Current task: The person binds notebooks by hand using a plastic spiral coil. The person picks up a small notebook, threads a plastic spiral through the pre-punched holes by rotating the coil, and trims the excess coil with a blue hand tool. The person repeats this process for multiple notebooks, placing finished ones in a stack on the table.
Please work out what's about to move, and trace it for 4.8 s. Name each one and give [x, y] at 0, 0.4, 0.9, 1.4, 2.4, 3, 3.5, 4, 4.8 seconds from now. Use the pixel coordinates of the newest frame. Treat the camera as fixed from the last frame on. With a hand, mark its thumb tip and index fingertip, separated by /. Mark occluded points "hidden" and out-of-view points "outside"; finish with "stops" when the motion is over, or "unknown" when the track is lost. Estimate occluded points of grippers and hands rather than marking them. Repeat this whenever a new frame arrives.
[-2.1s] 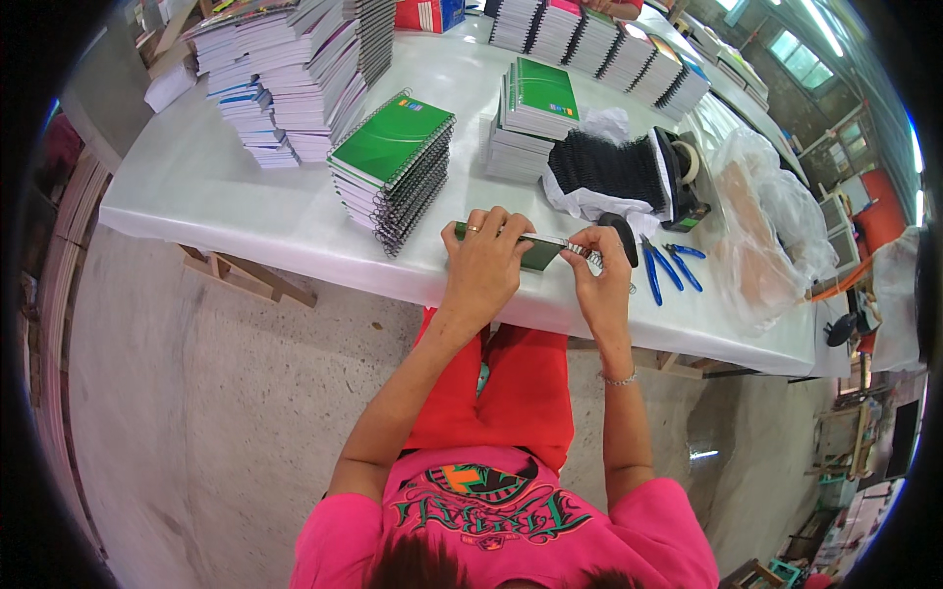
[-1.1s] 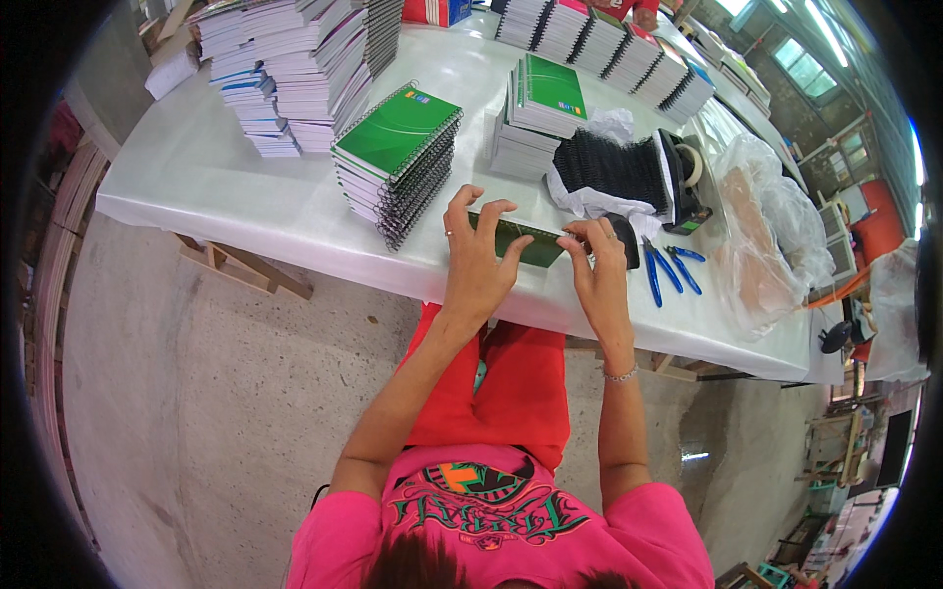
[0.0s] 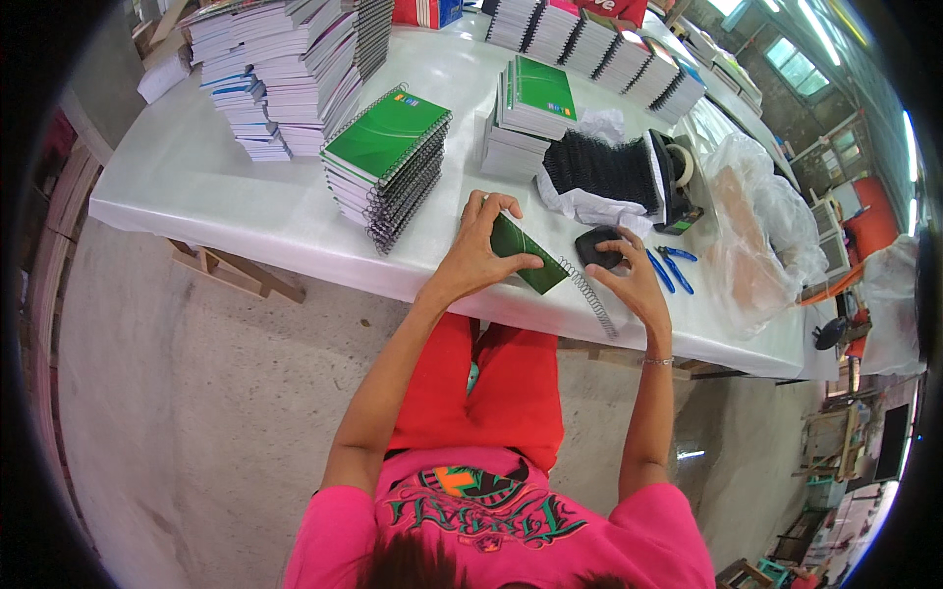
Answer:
small green notebook: [528, 253] [533, 258] [531, 255] [534, 249] [533, 254] [531, 258] [532, 266] [546, 247] [546, 258]
black rubber pad: [598, 247] [585, 253] [586, 258] [569, 240] [554, 226] [547, 232] [541, 238] [613, 240] [619, 242]
blue-handled cutting pliers: [657, 268] [657, 268] [657, 268] [657, 268] [657, 268] [657, 268] [657, 268] [657, 268] [621, 271]
black plastic spiral coil: [579, 284] [581, 289] [575, 279] [580, 278] [565, 274] [561, 272] [555, 269] [553, 231] [552, 246]
left hand: [537, 264]/[512, 214] [542, 269]/[518, 219] [539, 265]/[512, 192] [527, 252]/[519, 205] [519, 240]/[528, 204] [519, 225]/[530, 194] [519, 231]/[531, 197] [521, 241]/[524, 223] [526, 256]/[523, 239]
right hand: [593, 273]/[603, 247] [591, 272]/[592, 268] [619, 269]/[601, 262] [582, 258]/[587, 254] [557, 243]/[567, 242] [559, 236]/[558, 239] [556, 228]/[553, 234] [602, 268]/[619, 252] [597, 276]/[624, 255]

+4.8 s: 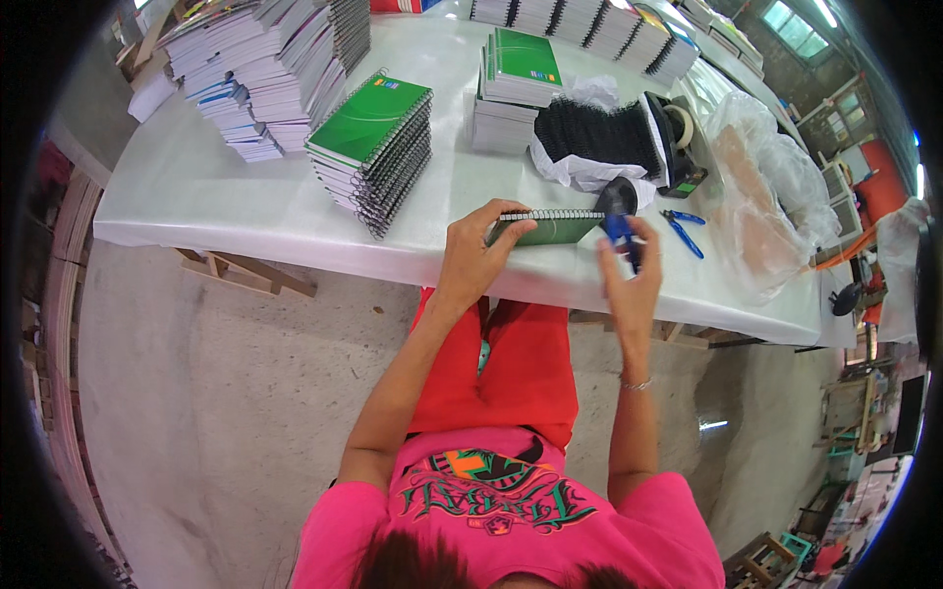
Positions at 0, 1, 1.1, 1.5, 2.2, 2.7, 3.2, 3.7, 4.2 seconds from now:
small green notebook: [548, 228] [551, 225] [552, 223] [541, 178] [374, 107] [378, 114] [368, 117] stops
blue-handled cutting pliers: [623, 236] [526, 266] [529, 273] [607, 240] [662, 229] [665, 235] [669, 242] stops
black plastic spiral coil: [553, 215] [553, 212] [555, 211] [544, 156] [352, 75] [356, 84] [343, 96] [359, 86] [350, 96]
left hand: [527, 227]/[523, 210] [506, 227]/[522, 206] [510, 227]/[526, 206] [506, 186]/[508, 159] [326, 105]/[317, 110] [333, 118]/[328, 120] [291, 122]/[306, 119] [306, 107]/[336, 100] [280, 119]/[312, 106]
right hand: [602, 244]/[630, 222] [512, 281]/[539, 251] [514, 283]/[533, 265] [596, 249]/[600, 235] [661, 194]/[663, 184] [593, 81]/[595, 76] [478, 38]/[482, 31] [425, 70]/[434, 106] [479, 37]/[487, 30]

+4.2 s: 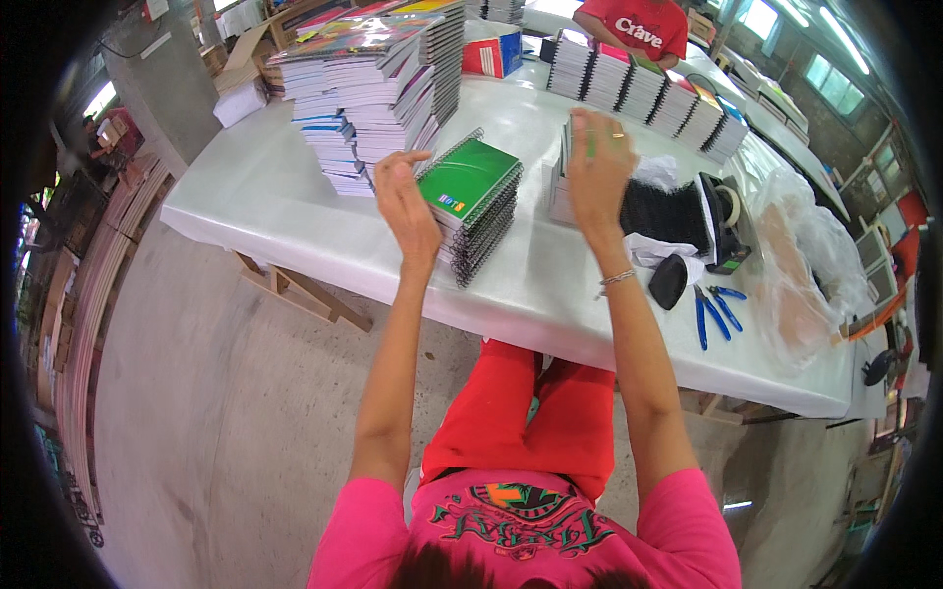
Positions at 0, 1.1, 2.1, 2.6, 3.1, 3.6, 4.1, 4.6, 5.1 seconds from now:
small green notebook: [592, 143] [596, 257] [576, 279] [580, 276] stops
black plastic spiral coil: hidden hidden hidden hidden hidden hidden hidden [682, 197] [646, 285]
left hand: [398, 164]/[423, 158] [570, 259]/[582, 239] [620, 297]/[590, 270] stops
right hand: [572, 122]/[577, 115] [672, 201]/[675, 197] [655, 202]/[657, 195] [698, 199]/[693, 191] [701, 200]/[701, 188] [705, 202]/[709, 190] [704, 195]/[700, 182] [685, 204]/[681, 189] [639, 290]/[634, 282]

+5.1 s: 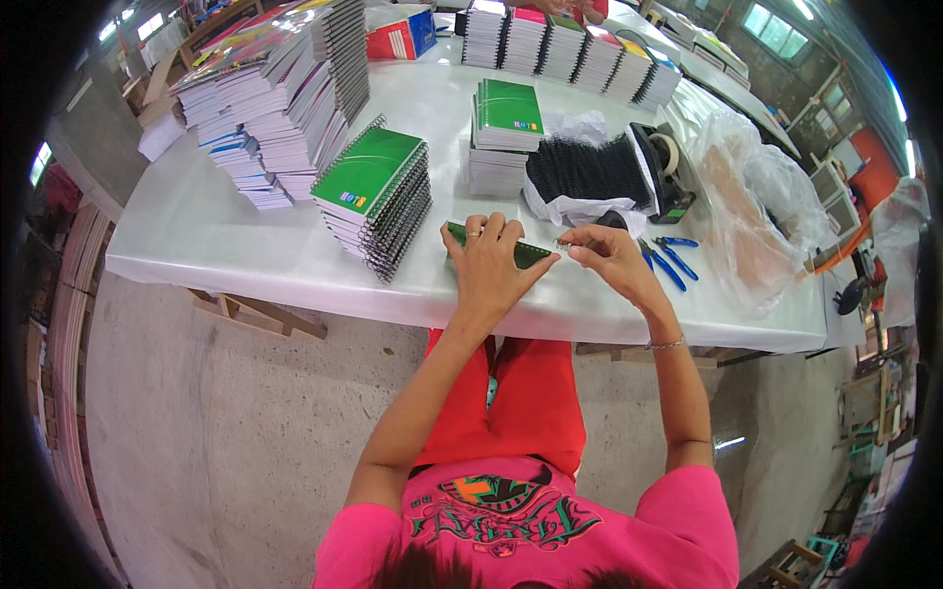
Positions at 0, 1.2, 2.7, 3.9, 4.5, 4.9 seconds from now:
small green notebook: [500, 246] [495, 244] [516, 260] stops
black rubber pad: [610, 227] [610, 227] [570, 255] [555, 240] [537, 231] [531, 239]
black plastic spiral coil: [576, 247] [561, 236] [578, 290] [569, 279] [566, 277] [558, 269]
left hand: [551, 261]/[515, 241] [500, 232]/[480, 201] [528, 268]/[493, 213] [513, 256]/[494, 196] [510, 252]/[496, 199] [507, 247]/[499, 199]
right hand: [569, 254]/[563, 246] [553, 235]/[555, 234] [570, 262]/[582, 253] [554, 255]/[562, 252] [540, 241]/[546, 255] [531, 246]/[544, 261]

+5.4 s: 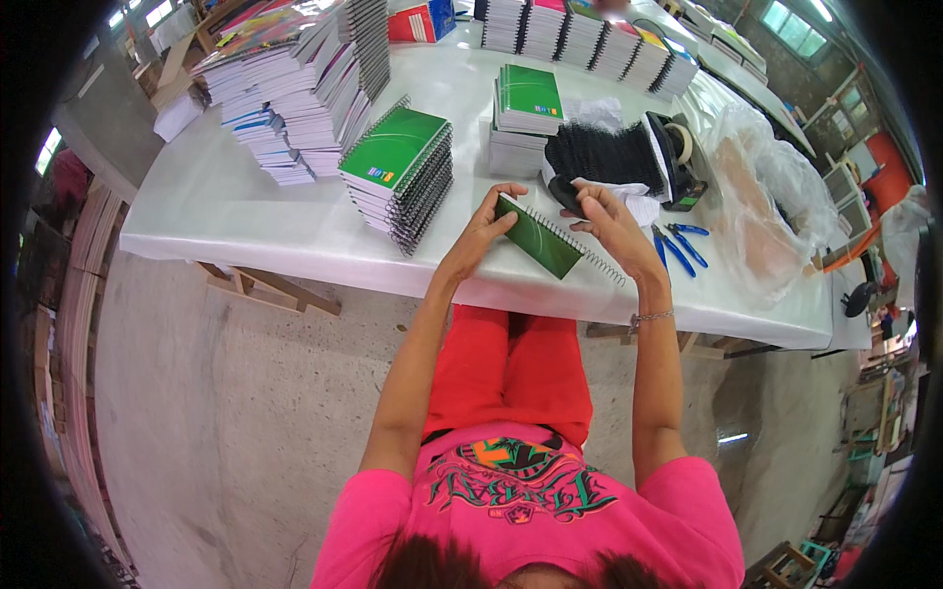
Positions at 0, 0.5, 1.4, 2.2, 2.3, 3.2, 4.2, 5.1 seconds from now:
small green notebook: [538, 237] [535, 239] [543, 236] [545, 221] [545, 221] [549, 225] [546, 227] [398, 87]
black rubber pad: [569, 196] [551, 225] [554, 210] [605, 226] stops
blue-handled cutting pliers: [669, 250] [669, 250] [669, 250] [674, 248] [677, 251] [534, 262] [524, 289] [662, 251]
black plastic spiral coil: [575, 243] [556, 241] [559, 232] [545, 205] [545, 207] [547, 211] [552, 214] [434, 83]
left hand: [520, 216]/[524, 191] [519, 217]/[526, 188] [523, 218]/[530, 190] [518, 224]/[516, 212] [515, 226]/[513, 213] [518, 232]/[519, 215] [505, 238]/[513, 224] [400, 50]/[422, 45]
right hand: [580, 198]/[577, 205] [561, 213]/[564, 225] [564, 214]/[570, 224] [656, 260]/[679, 239] [662, 255]/[685, 237] [522, 294]/[545, 245] [523, 284]/[516, 266] [662, 222]/[669, 207]

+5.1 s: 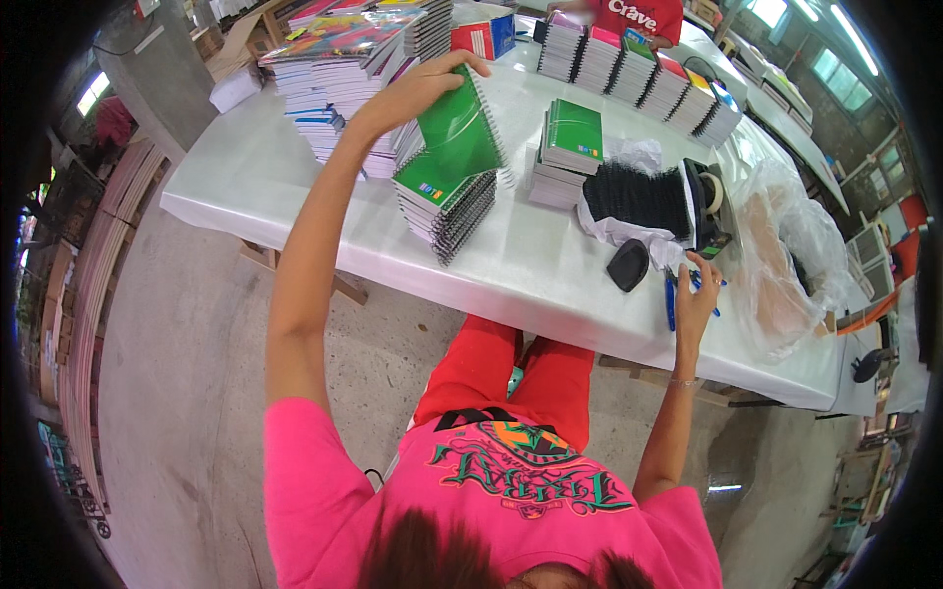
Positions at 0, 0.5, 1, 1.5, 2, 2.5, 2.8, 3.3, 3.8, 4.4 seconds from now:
small green notebook: [460, 127] [452, 166] [450, 173] [455, 166] stops
small green notebook: [576, 130] [576, 130] [576, 130] [576, 130] [582, 131] [583, 199] [545, 241] [540, 259] stops
black plastic spiral coil: [491, 125] [473, 174] stops
black plastic spiral coil: hidden hidden hidden hidden hidden hidden hidden hidden [628, 227] [606, 266]
left hand: [463, 79]/[483, 75] [494, 141]/[506, 155] [496, 145]/[510, 159] [502, 150]/[510, 142] [519, 181]/[520, 145] [548, 195]/[546, 173] [526, 241]/[539, 226] [583, 280]/[553, 246] [583, 271]/[555, 244] [578, 271]/[557, 251]
right hand: [682, 268]/[691, 255] [661, 223]/[660, 213] [619, 180]/[616, 173] [616, 160]/[614, 151] [585, 141]/[594, 139] [571, 231]/[580, 197] [649, 189]/[651, 181] [622, 179]/[623, 173] [633, 227]/[625, 214] [599, 271]/[596, 257]

